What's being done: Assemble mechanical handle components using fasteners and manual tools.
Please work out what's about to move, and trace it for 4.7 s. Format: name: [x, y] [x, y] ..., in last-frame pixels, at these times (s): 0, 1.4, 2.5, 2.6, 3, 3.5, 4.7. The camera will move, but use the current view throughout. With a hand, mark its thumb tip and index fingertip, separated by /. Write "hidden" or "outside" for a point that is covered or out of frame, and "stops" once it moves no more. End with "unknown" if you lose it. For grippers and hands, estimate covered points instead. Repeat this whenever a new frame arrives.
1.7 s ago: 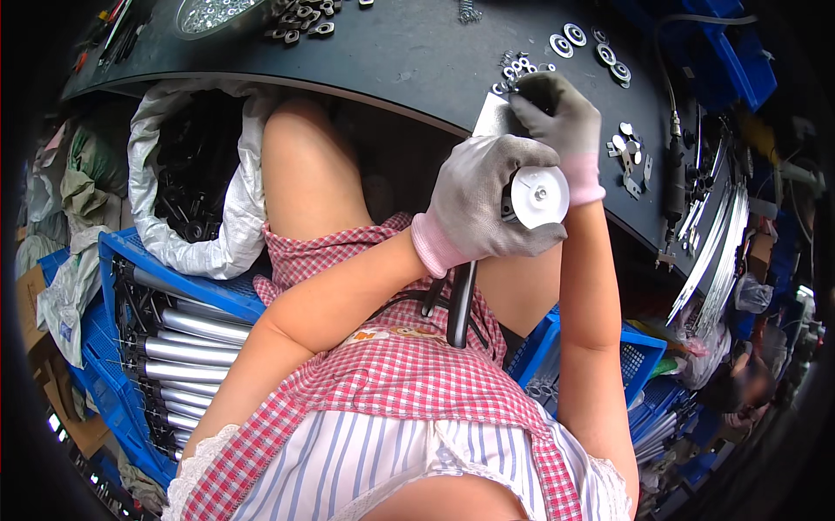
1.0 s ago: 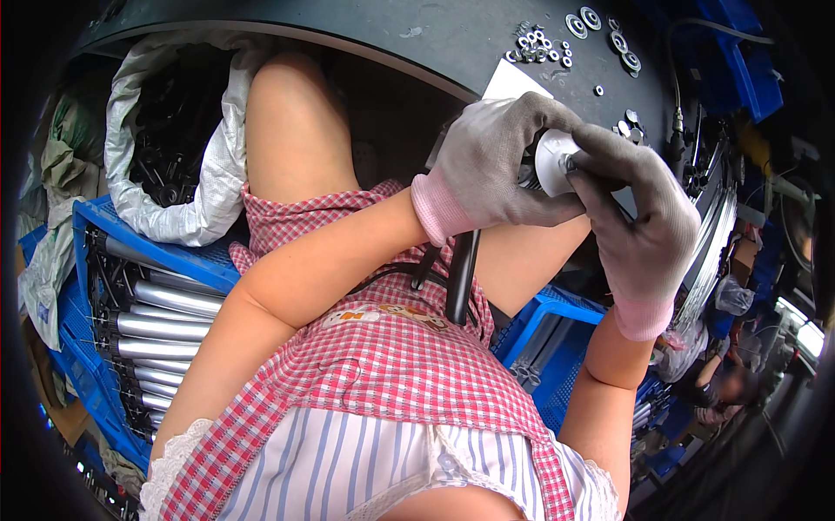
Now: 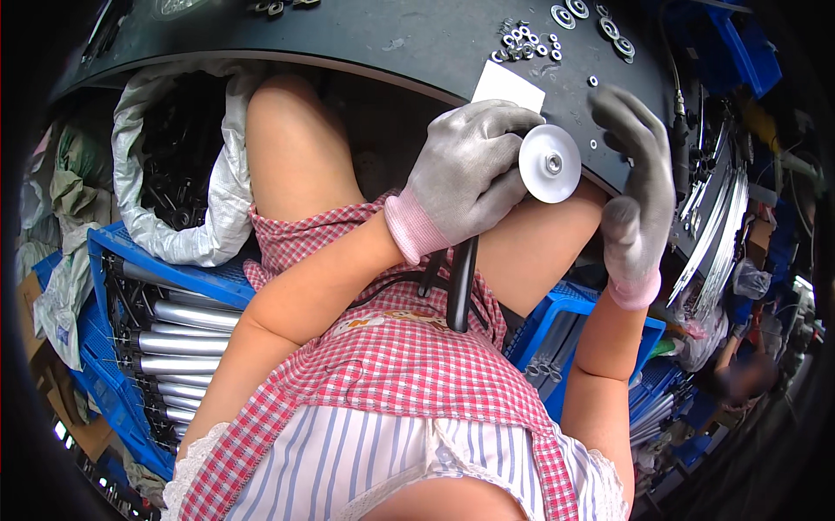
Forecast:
black caulking gun handle with plunger rod and disc: [502, 202] [743, 372] [553, 352] [556, 358] [443, 164] [443, 199] [515, 251]
shiny aluminium barrel tube: hidden hidden hidden hidden [450, 397] [612, 407] [727, 392]
left hand: [533, 172]/[534, 149] [490, 309]/[492, 302] [440, 247]/[412, 201] [432, 247]/[404, 201] [398, 199]/[406, 171] [398, 203]/[394, 204] [491, 262]/[476, 238]
right hand: [585, 212]/[586, 116] [692, 353]/[706, 345] [677, 399]/[677, 370] [661, 410]/[651, 380] [447, 372]/[449, 375] [617, 472]/[633, 445] [643, 408]/[684, 311]

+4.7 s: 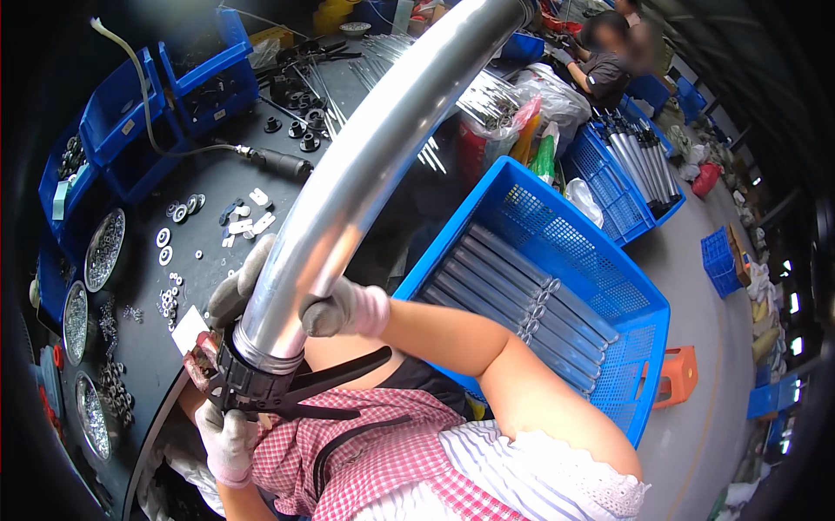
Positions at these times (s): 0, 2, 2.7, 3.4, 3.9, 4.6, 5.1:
black caulking gun handle with plunger rod and disc: [254, 380] hidden [196, 486] [202, 480] [182, 468] [199, 441] [211, 494]
shiny aluminium barrel tube: [365, 163] hidden [164, 253] [273, 342] [308, 368] [244, 402] [192, 489]
black plastic end cap: hidden hidden [367, 262] [395, 203] [449, 264] [445, 226] [224, 212]
left hand: [232, 407]/[241, 400] [120, 393]/[94, 386] [182, 460]/[143, 430] [216, 480]/[180, 438] [200, 483]/[187, 431] [212, 487]/[184, 436] outside/[187, 514]
right hand: [325, 341]/[236, 286] [381, 296]/[384, 295] [374, 257]/[370, 268] [423, 220]/[371, 171] [492, 279]/[408, 218] [446, 246]/[407, 191] [172, 256]/[157, 195]

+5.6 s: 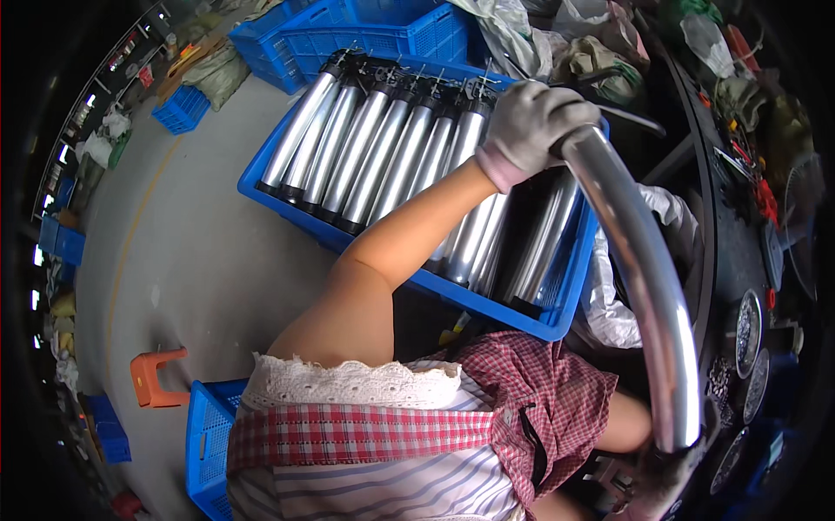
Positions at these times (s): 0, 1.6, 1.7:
shiny aluminium barrel tube: [652, 274] [575, 233] [575, 233]
black plastic end cap: [678, 453] [544, 305] [544, 305]
left hand: [571, 133]/[584, 108] [638, 274]/[646, 260] [633, 280]/[641, 261]
right hand: [684, 440]/[691, 405] [579, 414]/[593, 398] [585, 423]/[600, 407]

